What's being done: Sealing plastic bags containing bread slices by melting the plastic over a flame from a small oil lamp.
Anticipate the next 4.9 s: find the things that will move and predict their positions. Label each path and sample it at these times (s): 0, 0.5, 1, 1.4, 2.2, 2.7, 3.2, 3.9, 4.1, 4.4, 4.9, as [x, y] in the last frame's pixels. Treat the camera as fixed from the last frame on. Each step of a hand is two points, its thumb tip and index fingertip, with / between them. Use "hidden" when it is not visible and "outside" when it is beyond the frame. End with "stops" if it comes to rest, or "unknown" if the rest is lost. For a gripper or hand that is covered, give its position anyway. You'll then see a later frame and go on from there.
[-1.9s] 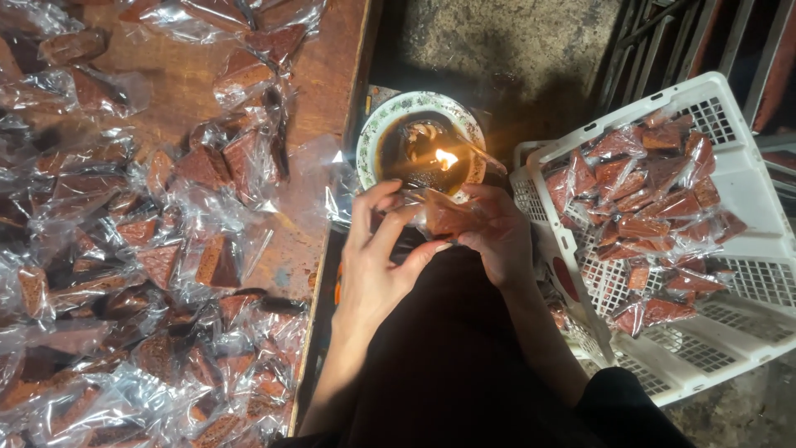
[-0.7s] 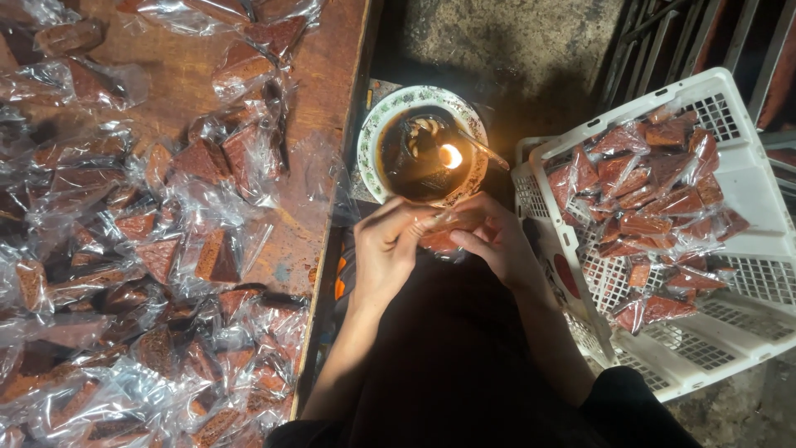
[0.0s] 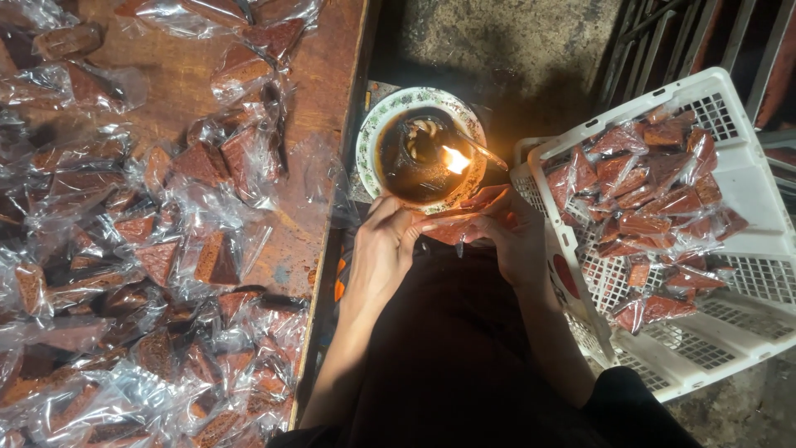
bagged brown bread slice: [450, 228] [441, 245] [448, 219] [463, 216] [717, 218] [674, 204] stops
bagged brown bread slice: [247, 157] [247, 157] [247, 157] [247, 157] [247, 157] [247, 157] [237, 153] [329, 169] [441, 231] [440, 231] [462, 227]
left hand: [432, 222]/[422, 221] [432, 246]/[412, 258] [449, 192]/[455, 202] [458, 191]/[456, 197] [317, 183]/[322, 185] [287, 158]/[295, 163] [280, 158]/[241, 155] [308, 201]/[311, 225] [439, 242]/[433, 258] [448, 245]/[444, 230] [440, 245]/[441, 228]
right hand: [470, 215]/[483, 217] [440, 247]/[442, 215] [469, 222]/[448, 243] [481, 218]/[476, 217] [699, 217]/[661, 182] [547, 204]/[524, 199] [559, 203]/[539, 199] [438, 246]/[471, 199] [443, 237]/[458, 212] [456, 234]/[470, 207] [454, 238]/[469, 218]

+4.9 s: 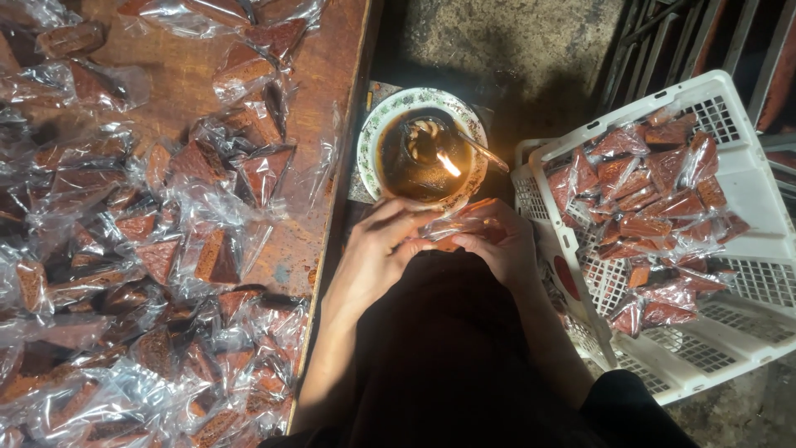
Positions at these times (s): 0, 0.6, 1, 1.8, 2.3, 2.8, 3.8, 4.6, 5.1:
bagged brown bread slice: [463, 227] [458, 225] [452, 221] [470, 223] [622, 208] [639, 233] hidden hidden hidden
bagged brown bread slice: [265, 171] [265, 171] [265, 171] [265, 171] [265, 171] [247, 158] [436, 236] [448, 234] [449, 228]
left hand: [441, 245]/[442, 228] [433, 235]/[412, 256] [431, 204]/[418, 187] [476, 226]/[468, 233] [293, 167]/[306, 177] [259, 184]/[229, 153] [415, 237]/[428, 247] [440, 239]/[429, 258] [458, 205]/[463, 206]
right hand: [454, 238]/[469, 218] [460, 239]/[473, 215] [444, 236]/[450, 214] [484, 217]/[477, 208] [625, 204]/[603, 187] [556, 210]/[525, 196] [447, 241]/[459, 214] [452, 242]/[463, 219] [450, 233]/[441, 214]

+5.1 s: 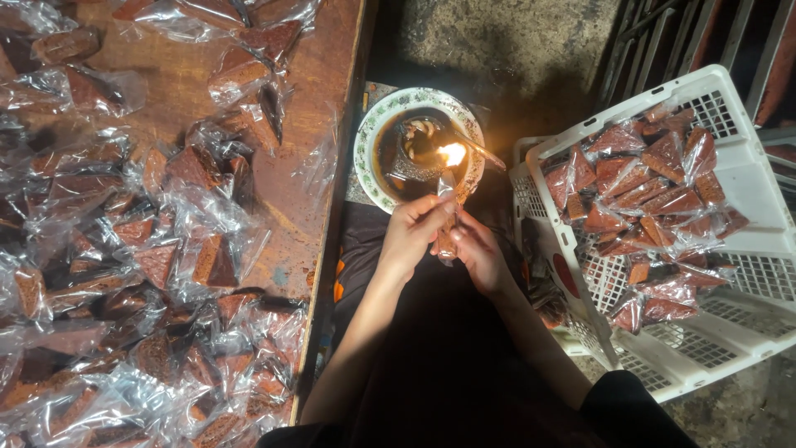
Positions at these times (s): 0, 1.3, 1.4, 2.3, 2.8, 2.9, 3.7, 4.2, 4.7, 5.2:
bagged brown bread slice: [445, 227] [615, 210] [638, 191] [638, 191] [638, 191] [638, 191] [638, 191] [638, 191] [638, 191] hidden
bagged brown bread slice: [257, 123] [254, 126] [250, 115] [436, 226] [449, 226] [446, 220] [443, 221] [449, 217] [458, 235] [664, 197]
left hand: [454, 204]/[459, 205] [282, 121]/[277, 121] [261, 119]/[248, 105] [433, 203]/[404, 208] [430, 222]/[424, 224] [432, 215]/[417, 225] [436, 207]/[426, 192] [448, 183]/[450, 191] [467, 238]/[449, 255] [224, 159]/[197, 159]
right hand: [447, 232]/[438, 213] [625, 200]/[603, 183] [641, 213]/[602, 185] [450, 226]/[455, 209] [465, 214]/[478, 217] [469, 208]/[478, 210] [439, 233]/[438, 229] [468, 220]/[451, 230] [471, 221]/[468, 213] [648, 214]/[618, 177]

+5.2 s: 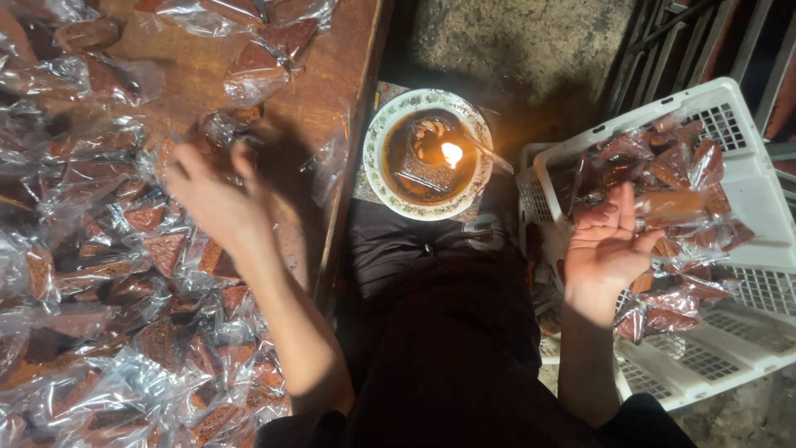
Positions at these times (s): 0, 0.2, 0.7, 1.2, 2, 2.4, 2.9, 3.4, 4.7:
bagged brown bread slice: [674, 204] [700, 184] [700, 184] [700, 184] [700, 184] [700, 184] [700, 184] [700, 184] hidden
bagged brown bread slice: [209, 156] [208, 152] [363, 193] [454, 254] [451, 234] [452, 229] [453, 231] [455, 217] [650, 228]
bagged brown bread slice: [236, 119] [236, 119] [236, 119] [236, 119] [236, 119] [236, 119] [236, 119] [236, 119] [333, 143]
left hand: [239, 148]/[213, 147] [242, 160]/[203, 149] [355, 207]/[352, 168] [460, 239]/[463, 233] [434, 218]/[434, 218] [437, 231]/[435, 238] [447, 211]/[438, 191] [454, 182]/[455, 191] [327, 149]/[326, 153]
right hand: [657, 222]/[628, 183] [636, 214]/[603, 185] [475, 219]/[458, 192] [471, 208]/[467, 188] [476, 220]/[486, 225] [482, 218]/[492, 226] [449, 237]/[448, 231] [476, 219]/[450, 229] [552, 210]/[528, 183]

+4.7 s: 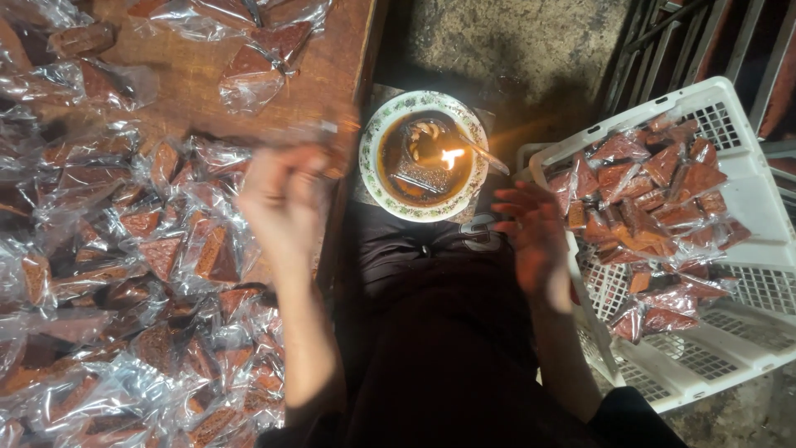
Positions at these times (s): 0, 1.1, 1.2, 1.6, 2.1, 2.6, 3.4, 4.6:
bagged brown bread slice: [326, 147] [447, 236] [450, 230] [452, 217] [468, 220] [623, 197] [707, 218] [707, 218]
bagged brown bread slice: [221, 157] [221, 157] [221, 157] [221, 157] [221, 157] [221, 157] [395, 186] [456, 217]
left hand: [322, 153]/[321, 157] [443, 238]/[440, 249] [430, 221]/[415, 230] [454, 192]/[456, 203] [463, 213]/[456, 220] [297, 184]/[309, 155] [364, 179]/[347, 197] [434, 231]/[431, 246]
right hand: [548, 210]/[524, 184] [447, 244]/[452, 219] [445, 244]/[450, 221] [463, 225]/[447, 231] [488, 214]/[479, 212] [634, 196]/[640, 173] [429, 246]/[462, 186] [477, 203]/[486, 217]

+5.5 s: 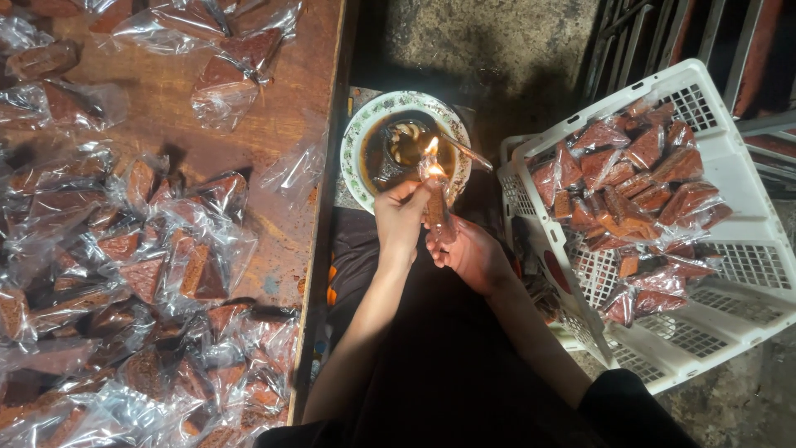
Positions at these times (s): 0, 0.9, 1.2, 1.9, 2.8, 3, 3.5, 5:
bagged brown bread slice: [435, 208] [546, 209] [576, 208] [659, 206] stops
bagged brown bread slice: [224, 192] [224, 192] [218, 192] [389, 201] [435, 224] [441, 223] [432, 229] [448, 223]
left hand: [437, 182]/[437, 194] [352, 185]/[351, 200] [224, 217]/[222, 192] [392, 220]/[390, 182] [416, 227]/[414, 222] [421, 220]/[409, 232] [418, 229]/[408, 252] [453, 198]/[454, 197]
right hand: [455, 219]/[440, 233] [548, 203]/[545, 195] [664, 206]/[629, 171] [438, 245]/[433, 196] [455, 218]/[466, 225] [459, 212]/[475, 222] [434, 245]/[433, 211] [452, 234]/[437, 222]

